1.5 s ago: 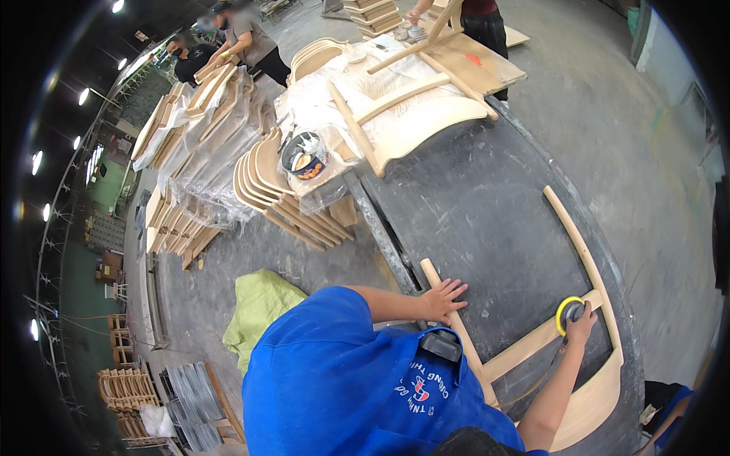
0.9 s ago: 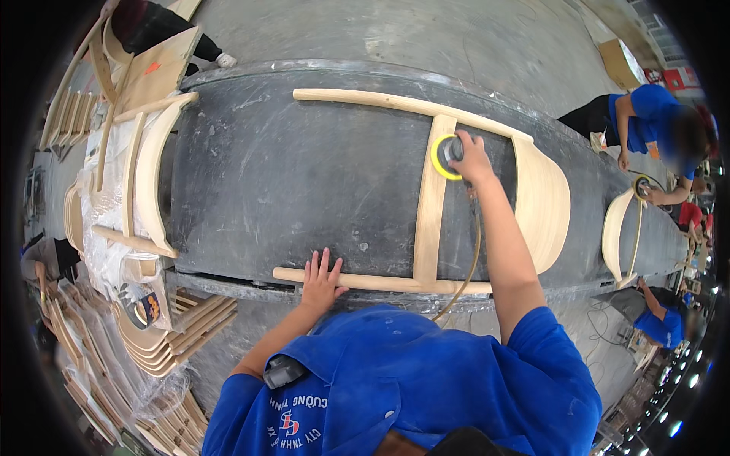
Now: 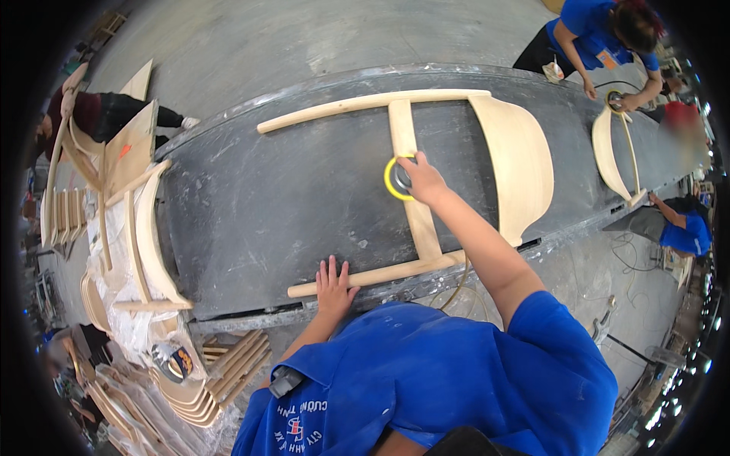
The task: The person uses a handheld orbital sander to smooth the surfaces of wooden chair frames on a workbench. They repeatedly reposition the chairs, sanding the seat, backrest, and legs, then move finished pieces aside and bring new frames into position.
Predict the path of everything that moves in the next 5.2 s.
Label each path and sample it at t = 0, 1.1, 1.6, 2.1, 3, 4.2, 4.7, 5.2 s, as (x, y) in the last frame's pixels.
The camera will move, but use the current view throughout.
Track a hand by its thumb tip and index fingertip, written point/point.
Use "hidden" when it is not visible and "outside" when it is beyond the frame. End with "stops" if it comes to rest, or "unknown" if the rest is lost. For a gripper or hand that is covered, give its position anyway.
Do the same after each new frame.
orbital sander with yellow pad: (403, 178) (470, 305) (377, 146) (385, 152) (387, 159) (496, 331) (425, 199) (358, 104)
wooden chair back frame: (413, 188) (492, 204) (501, 150) (499, 129) (506, 134) (452, 208) (416, 197) (412, 179)
left hand: (357, 289)/(345, 263) (399, 331)/(383, 308) (462, 342)/(478, 303) (480, 323)/(501, 279) (497, 319)/(513, 279) (354, 314)/(372, 289) (328, 281)/(326, 262) (341, 260)/(332, 237)
right hand: (413, 186)/(399, 159) (475, 314)/(477, 284) (376, 148)/(360, 124) (386, 150)/(369, 128) (388, 152)/(371, 135) (500, 342)/(506, 314) (436, 216)/(426, 185) (369, 117)/(349, 99)

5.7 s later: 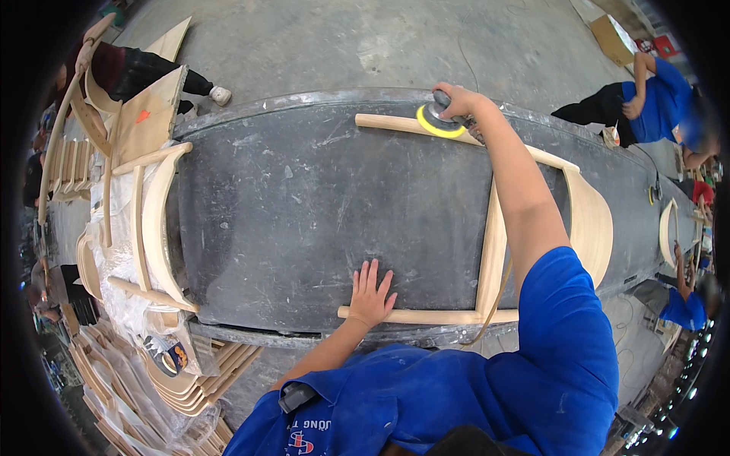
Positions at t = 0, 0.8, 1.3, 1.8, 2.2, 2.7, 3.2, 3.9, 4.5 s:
orbital sander with yellow pad: (441, 115) (442, 162) (463, 143) (497, 189) (499, 252) (486, 316) (427, 328) (359, 329) (362, 277)
wooden chair back frame: (495, 237) (512, 231) (514, 233) (529, 259) (547, 283) (545, 296) stops
left hand: (394, 296)/(390, 271) (400, 292)/(398, 269) (405, 290)/(401, 268) (400, 287)/(399, 265) (401, 279)/(400, 260) (305, 314)/(291, 302) (313, 357)/(307, 353) (286, 390)/(286, 392) (273, 361)/(271, 361)
right hand: (442, 119)/(432, 91) (446, 173)/(453, 137) (463, 159)/(466, 130) (500, 193)/(504, 167) (505, 260)/(511, 233) (483, 329)/(488, 312) (434, 332)/(428, 307) (369, 333)/(350, 311) (370, 286)/(359, 257)

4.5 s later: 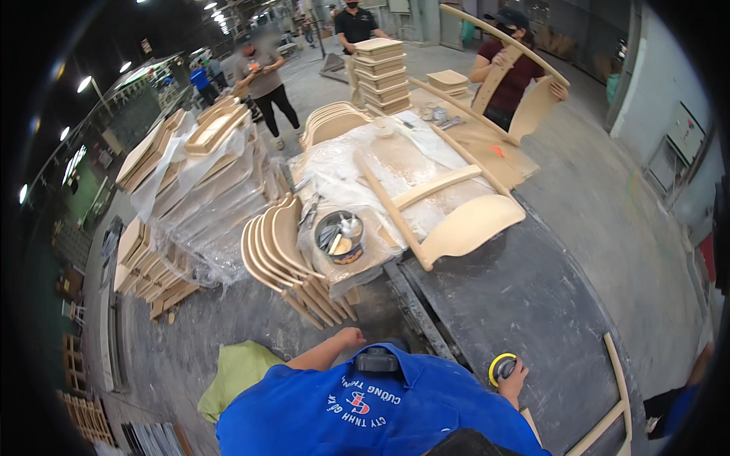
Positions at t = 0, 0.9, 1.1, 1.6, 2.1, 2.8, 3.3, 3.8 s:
orbital sander with yellow pad: (504, 369) (504, 381) (504, 381) (501, 403) (485, 443) (490, 438) (497, 390) (492, 332)
wooden chair back frame: (436, 186) (435, 184) (444, 201) (499, 270) (512, 281) (511, 288) (515, 304) (523, 305)
left hand: (365, 342)/(359, 340) (470, 218)/(461, 211) (481, 246)/(476, 239) (545, 330)/(544, 317) (466, 343)/(476, 330) (448, 319)/(457, 297) (458, 340)/(459, 323) (456, 297)/(458, 277)
right hand: (500, 378)/(518, 358) (500, 389)/(522, 377) (500, 389)/(523, 377) (498, 411)/(522, 395) (478, 454)/(501, 440) (481, 449)/(502, 435) (494, 405)/(508, 382) (491, 346)/(495, 321)

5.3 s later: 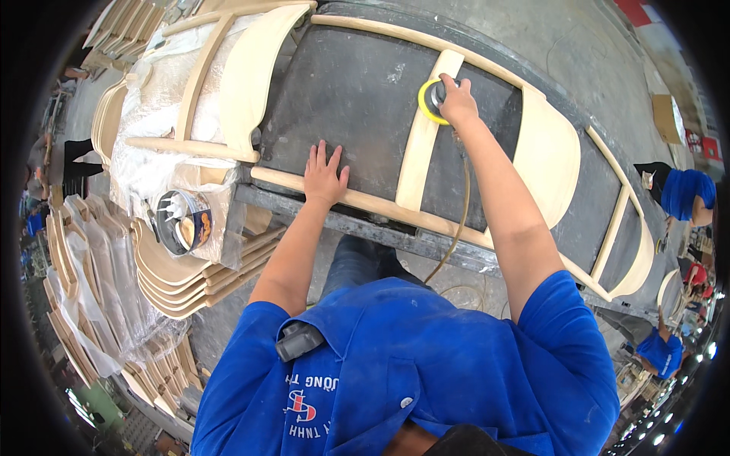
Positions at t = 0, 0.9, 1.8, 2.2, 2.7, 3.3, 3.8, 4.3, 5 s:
orbital sander with yellow pad: (437, 99) (457, 83) (454, 110) (443, 200) (506, 301) (571, 238) (563, 256) (558, 251) (548, 252)
wooden chair back frame: (424, 131) (434, 138) (444, 141) (442, 129) (448, 137) (469, 154) (480, 160) stops
left hand: (345, 169)/(339, 147) (357, 185)/(349, 158) (369, 191)/(362, 164) (364, 184)/(361, 160) (444, 239)/(455, 218) (457, 246)/(460, 227) (473, 252)/(475, 232) (479, 257)/(481, 235) (472, 256)/(475, 238)
right hand: (448, 102)/(440, 78) (462, 87)/(463, 62) (464, 121)/(461, 92) (452, 211)/(444, 177) (503, 314)/(519, 291) (569, 250)/(571, 229) (562, 270)/(565, 250) (556, 263)/(559, 244) (545, 267)/(550, 245)

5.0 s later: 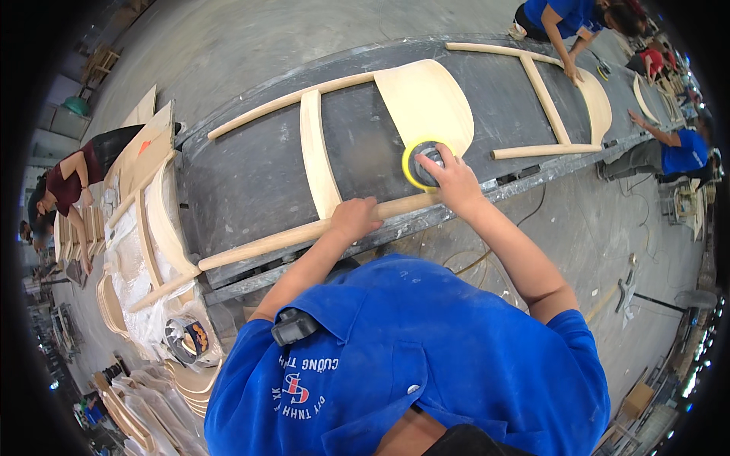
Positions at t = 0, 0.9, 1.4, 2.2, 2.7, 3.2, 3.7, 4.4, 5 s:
orbital sander with yellow pad: (427, 164) (422, 133) (442, 142) (426, 61) (443, 75) (469, 149) (506, 134) (472, 33) (480, 17)
wooden chair back frame: (316, 155) (324, 156) (329, 134) (333, 139) (334, 140) (336, 143) (314, 110) (311, 90) (321, 84)
left hand: (379, 225)/(371, 210) (383, 233)/(375, 218) (378, 189)/(373, 183) (344, 147)/(330, 131) (344, 148)/(330, 130) (343, 120)/(319, 111) (323, 88)/(293, 85) (273, 28)/(274, 33) (286, 22)/(286, 27)
right hand: (443, 178)/(418, 157) (433, 142)/(416, 123) (450, 161)/(440, 136) (426, 60)/(412, 46) (449, 74)/(432, 56) (478, 168)/(467, 141) (515, 161)/(515, 128) (486, 56)/(473, 15) (491, 32)/outside

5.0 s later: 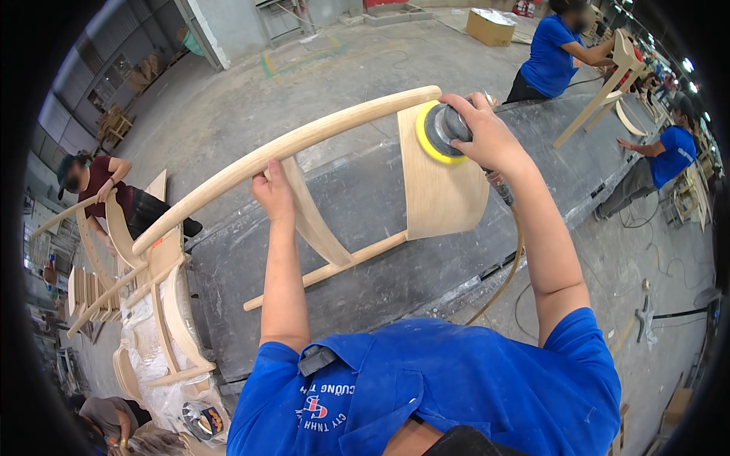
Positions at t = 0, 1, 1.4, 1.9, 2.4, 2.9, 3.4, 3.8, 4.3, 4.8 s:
orbital sander with yellow pad: (446, 131) (423, 166) (436, 196) (454, 139) (455, 203) (464, 290) (468, 299) (482, 224) (518, 245) (493, 256)
wooden chair back frame: (310, 217) (316, 211) (318, 210) (323, 212) (322, 211) (323, 205) (283, 188) (299, 217) (326, 268) (330, 267)
left hand: (270, 158)/(273, 157) (278, 148)/(279, 146) (281, 146)/(281, 143) (286, 145)/(284, 143) (289, 146)/(286, 144) (272, 126)/(281, 129) (234, 161)/(243, 157) (261, 227)/(270, 216) (348, 337)/(362, 330) (354, 339)/(364, 336)
right hand: (458, 145)/(443, 101) (438, 186)/(417, 156) (445, 219)/(428, 196) (462, 154)/(457, 114) (457, 233)/(453, 205) (468, 304)/(473, 277) (470, 312)/(476, 286) (484, 245)/(503, 217) (517, 258)/(536, 230) (496, 267)/(505, 238)

